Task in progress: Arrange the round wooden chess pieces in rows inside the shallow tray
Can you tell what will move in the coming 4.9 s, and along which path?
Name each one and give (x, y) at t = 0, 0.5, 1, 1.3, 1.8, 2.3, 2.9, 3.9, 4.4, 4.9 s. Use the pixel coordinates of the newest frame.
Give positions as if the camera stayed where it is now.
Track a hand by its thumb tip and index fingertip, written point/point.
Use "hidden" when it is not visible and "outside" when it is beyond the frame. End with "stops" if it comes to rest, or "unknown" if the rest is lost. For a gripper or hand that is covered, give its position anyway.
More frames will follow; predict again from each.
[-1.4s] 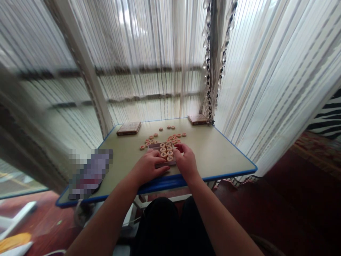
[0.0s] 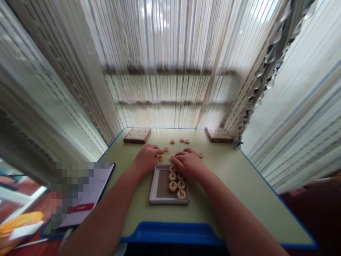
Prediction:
round wooden chess piece with black character: hidden hidden (182, 156) (182, 154) (175, 157) (171, 157) (164, 154) (163, 188) (166, 194) (168, 194)
left hand: (157, 156)/(164, 153) (157, 160)/(164, 160) (156, 156)/(164, 155) (161, 156)/(166, 151) (176, 164)/(176, 157) (174, 163)/(173, 154) (167, 158)/(166, 151) (163, 194)/(165, 185) (166, 195)/(166, 193) (165, 193)/(166, 193)
right hand: (174, 160)/(172, 165) (179, 156)/(174, 158) (182, 155)/(183, 157) (182, 153)/(183, 151) (175, 160)/(178, 156) (176, 160)/(176, 156) (184, 150)/(182, 151) (182, 154)/(180, 154) stops

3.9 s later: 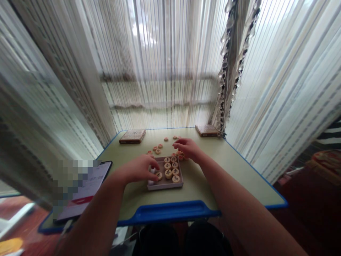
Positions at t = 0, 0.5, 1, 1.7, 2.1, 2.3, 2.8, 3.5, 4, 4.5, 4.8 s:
round wooden chess piece with black character: (159, 176) (162, 180) (164, 180) (166, 181) stops
left hand: (159, 179)/(160, 173) (162, 180)/(162, 179) (161, 179)/(162, 180) (164, 181)/(160, 180) (165, 179)/(158, 180) (163, 181)/(160, 180) (163, 182)/(159, 181) (161, 168)/(156, 171) (152, 154)/(160, 151) (157, 148)/(155, 146) (159, 150)/(157, 148)

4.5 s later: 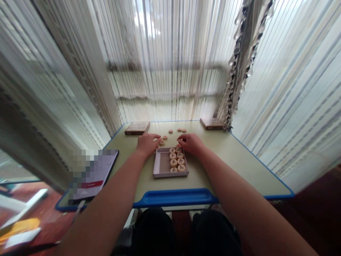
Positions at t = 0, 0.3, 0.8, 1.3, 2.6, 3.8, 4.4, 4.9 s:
round wooden chess piece with black character: hidden hidden (163, 142) (173, 136) (174, 166) stops
left hand: (162, 140)/(160, 137) (164, 141)/(161, 140) (164, 144)/(163, 145) (171, 138)/(174, 135) (160, 140)/(161, 137) (164, 142)/(162, 143) stops
right hand: (179, 141)/(178, 141) (178, 141)/(176, 141) (180, 140)/(178, 141) (174, 136)/(173, 136) (173, 173)/(175, 164) stops

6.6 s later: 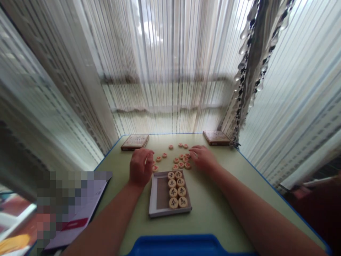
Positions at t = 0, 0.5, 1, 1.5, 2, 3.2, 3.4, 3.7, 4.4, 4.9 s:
left hand: (151, 154)/(155, 155) (138, 154)/(144, 161) (152, 161)/(153, 168) (155, 160)/(154, 162) (158, 159)/(156, 160) (160, 168)/(160, 156) (159, 168)/(159, 157) (157, 166)/(160, 156) (157, 162)/(160, 159) (156, 161)/(159, 157)
right hand: (191, 153)/(188, 151) (183, 167)/(180, 166) (186, 161)/(185, 157) (186, 165)/(183, 160) (190, 154)/(190, 150) (195, 155)/(190, 151) (193, 155)/(189, 152) (190, 151)/(190, 144) (180, 159)/(178, 156) (193, 152)/(188, 149)

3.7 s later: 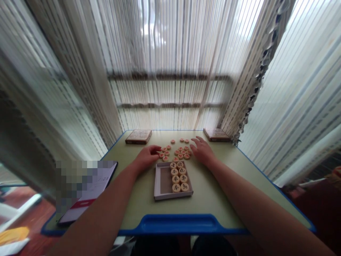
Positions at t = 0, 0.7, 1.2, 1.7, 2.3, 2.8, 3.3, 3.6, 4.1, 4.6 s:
round wooden chess piece with red character: (187, 142) (187, 142) (187, 142) (191, 145) (192, 148) (173, 163) (169, 170) stops
left hand: (160, 157)/(163, 149) (161, 154)/(163, 151) (160, 153)/(162, 150) (157, 152)/(162, 151) (157, 165)/(158, 165) (164, 167)/(167, 167) (165, 167)/(167, 167) (164, 166)/(168, 167) (164, 167)/(168, 167) (162, 155)/(164, 155)
right hand: (192, 145)/(192, 139) (182, 151)/(180, 149) (195, 146)/(190, 144) (192, 147)/(189, 147) (191, 150)/(190, 148) (172, 170)/(173, 167) (168, 177)/(168, 176) (168, 174)/(169, 173) (169, 170)/(170, 168) (180, 153)/(178, 149)

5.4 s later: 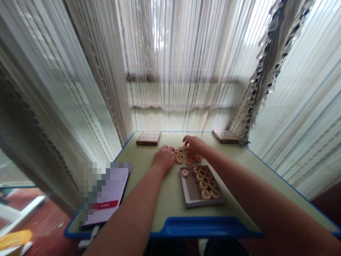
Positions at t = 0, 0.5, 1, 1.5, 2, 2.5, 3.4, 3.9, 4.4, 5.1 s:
round wooden chess piece with red character: (185, 144) (193, 159) (191, 168) (188, 184) (187, 181) stops
round wooden chess piece: hidden hidden hidden hidden hidden hidden hidden (181, 157) (180, 156) (189, 156)
left hand: (175, 153)/(174, 151) (178, 157)/(179, 155) (180, 162)/(183, 159) (176, 162)/(180, 161) (177, 159)/(178, 160) (177, 159)/(178, 160) (183, 157)/(185, 154) (180, 154)/(182, 154) (182, 156)/(180, 156) (191, 157)/(190, 154)
right hand: (184, 147)/(183, 143) (194, 160)/(195, 157) (193, 171)/(193, 167) (194, 188)/(190, 189) (192, 184)/(188, 186) (190, 183)/(186, 183) (195, 160)/(192, 159) (196, 159)/(193, 157) (196, 156)/(194, 156) (192, 159)/(189, 155)

